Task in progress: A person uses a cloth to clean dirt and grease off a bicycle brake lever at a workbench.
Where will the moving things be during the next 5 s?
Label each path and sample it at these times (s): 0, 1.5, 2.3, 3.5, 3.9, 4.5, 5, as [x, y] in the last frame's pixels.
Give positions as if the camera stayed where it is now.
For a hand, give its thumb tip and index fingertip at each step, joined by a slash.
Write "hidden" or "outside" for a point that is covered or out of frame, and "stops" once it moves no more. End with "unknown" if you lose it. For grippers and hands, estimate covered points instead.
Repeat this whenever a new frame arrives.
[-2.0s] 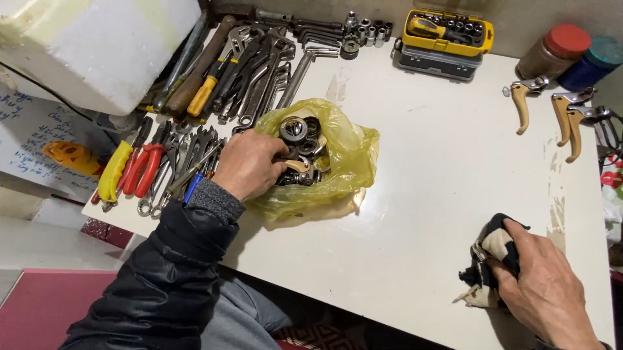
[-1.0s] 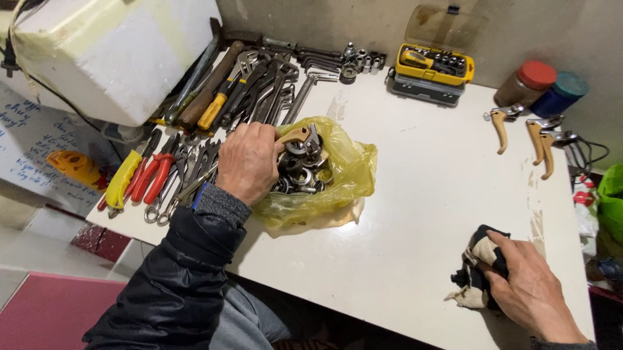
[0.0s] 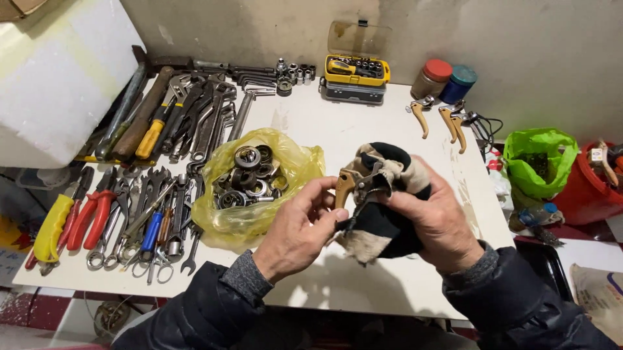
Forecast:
bicycle brake lever with tan handle: [346, 183] [309, 182] [310, 203] [330, 220] [331, 220] [321, 201] [322, 203]
black and beige cloth: [383, 202] [387, 181] [351, 215] [351, 211] [359, 213] [368, 215] [364, 225]
left hand: [338, 215]/[337, 187] [322, 187]/[321, 186] [306, 178]/[327, 183] [334, 199]/[334, 183] [336, 207]/[334, 183] [324, 201]/[318, 171] [325, 205]/[320, 175]
right hand: [370, 188]/[374, 160] [394, 159]/[381, 141] [336, 200]/[333, 180] [334, 196]/[338, 186] [352, 200]/[349, 183] [360, 201]/[355, 177] [355, 215]/[354, 202]

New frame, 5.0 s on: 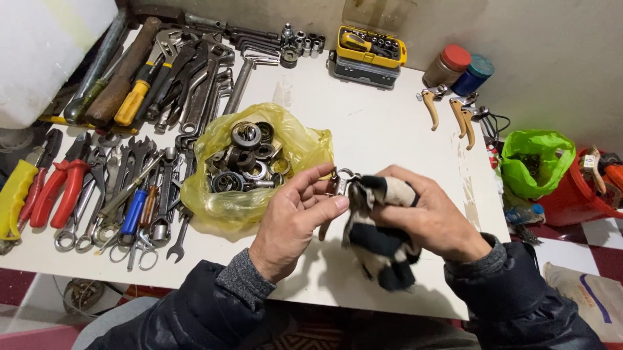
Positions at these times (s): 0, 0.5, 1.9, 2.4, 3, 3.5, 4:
bicycle brake lever with tan handle: [336, 197] [348, 199] [342, 215] [350, 225] [339, 205] [343, 210] [342, 214]
black and beige cloth: [380, 226] [377, 207] [380, 211] [389, 215] [372, 217] stops
left hand: [343, 203]/[334, 165] [353, 212]/[343, 172] [358, 232]/[346, 173] [372, 250]/[359, 185] [342, 217]/[340, 169] [345, 223]/[342, 179] [350, 225]/[343, 178]
right hand: [370, 213]/[371, 199] [380, 190]/[370, 160] [373, 198]/[365, 171] [375, 199]/[372, 179] [374, 202]/[365, 172] [368, 190]/[360, 174] [361, 206]/[358, 188]

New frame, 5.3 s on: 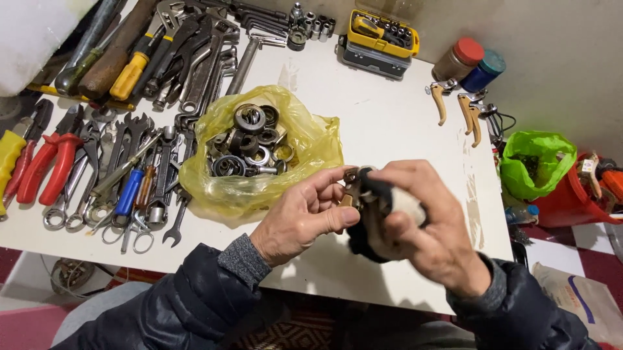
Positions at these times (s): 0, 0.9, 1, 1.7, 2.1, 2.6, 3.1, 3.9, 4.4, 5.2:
bicycle brake lever with tan handle: [349, 197] [351, 202] [347, 199] [349, 201] [350, 202] [343, 198] [343, 199] [317, 192] [338, 203] [339, 182]
black and beige cloth: [382, 214] [379, 216] [373, 218] [382, 222] [379, 223] [374, 228] [376, 230] [374, 211] [364, 201] [365, 224]
left hand: [354, 215]/[360, 170] [360, 220]/[362, 177] [357, 215]/[358, 173] [358, 221]/[357, 171] [361, 223]/[361, 175] [352, 211]/[349, 167] [356, 216]/[352, 170] [306, 154]/[321, 169] [333, 179]/[357, 171] [343, 192]/[338, 151]
right hand: [394, 221]/[374, 179] [379, 194]/[372, 184] [377, 206]/[367, 194] [378, 201]/[369, 183] [378, 208]/[371, 191] [375, 215]/[366, 203] [373, 211]/[365, 200] [377, 194]/[382, 171] [358, 195]/[359, 178] [358, 196]/[377, 176]

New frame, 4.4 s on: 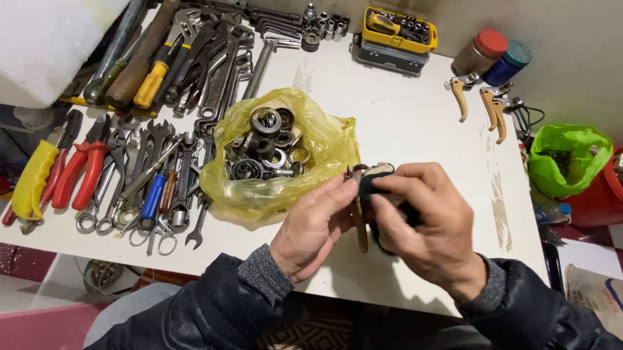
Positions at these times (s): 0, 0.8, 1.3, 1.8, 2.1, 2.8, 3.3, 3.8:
bicycle brake lever with tan handle: [357, 206] [357, 185] [364, 192] [358, 192] [360, 193] [366, 196] [367, 201] [371, 205]
black and beige cloth: [385, 204] [386, 228] [389, 233] [396, 214] [391, 220] [397, 230] [406, 225] [405, 230]
left hand: [352, 182]/[376, 173] [362, 195]/[356, 152] [368, 205]/[360, 163] [364, 204]/[352, 166] [364, 202]/[357, 166] [372, 211]/[367, 171] [373, 215]/[366, 172] [374, 223]/[368, 176]
right hand: [377, 198]/[378, 180] [378, 199]/[397, 177] [383, 200]/[398, 170] [384, 198]/[395, 168] [392, 195]/[394, 174] [396, 189]/[391, 182] [409, 183]/[402, 179] [405, 189]/[400, 182]

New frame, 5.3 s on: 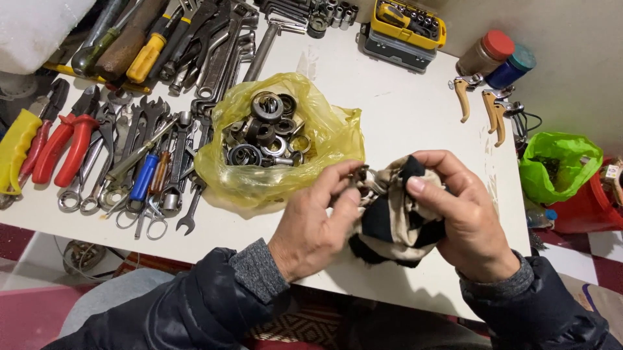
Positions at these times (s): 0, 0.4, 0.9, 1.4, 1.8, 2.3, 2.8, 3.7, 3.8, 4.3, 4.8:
bicycle brake lever with tan handle: [364, 186] [343, 184] [371, 213] [365, 212] [372, 212] [378, 219] [374, 216] [361, 214] [359, 212] [361, 213] [363, 215]
black and beige cloth: [399, 214] [418, 197] [401, 203] [406, 191] [401, 179] [401, 190] [401, 201] [395, 198] [403, 209] [400, 214] [403, 211]
left hand: [353, 193]/[363, 163] [339, 167]/[348, 144] [357, 189]/[370, 174] [361, 193]/[374, 173] [362, 190]/[376, 179] [367, 193]/[377, 183] [363, 193]/[378, 181] [363, 197]/[376, 187] [360, 194]/[373, 184] [362, 193]/[377, 180] [368, 193]/[375, 187]
right hand: [411, 183]/[408, 164] [429, 179]/[436, 157] [379, 207]/[382, 186] [388, 193]/[388, 182] [389, 185]/[385, 180] [394, 190]/[395, 167] [396, 186]/[396, 174] [389, 192]/[389, 186] [397, 190]/[396, 179] [397, 195]/[394, 186] [405, 185]/[406, 171]

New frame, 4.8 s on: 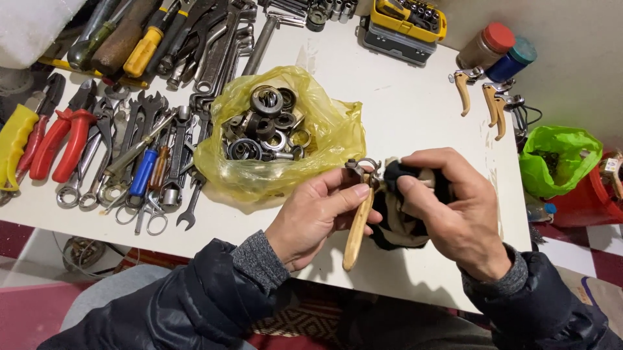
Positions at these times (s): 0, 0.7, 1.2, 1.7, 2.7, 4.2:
bicycle brake lever with tan handle: [363, 211] [358, 211] [357, 214] [352, 211] [370, 234] [352, 219]
black and beige cloth: [404, 206] [394, 209] [388, 212] [392, 204] [396, 218] [400, 194]
left hand: [367, 188]/[375, 182] [366, 189]/[375, 191] [365, 188]/[375, 185] [364, 186]/[373, 187] [375, 209]/[377, 200] [364, 200]/[361, 179]
right hand: [405, 180]/[406, 165] [386, 202]/[382, 188] [380, 201]/[378, 193] [390, 207]/[389, 182] [381, 191]/[379, 177] [400, 201]/[414, 172]

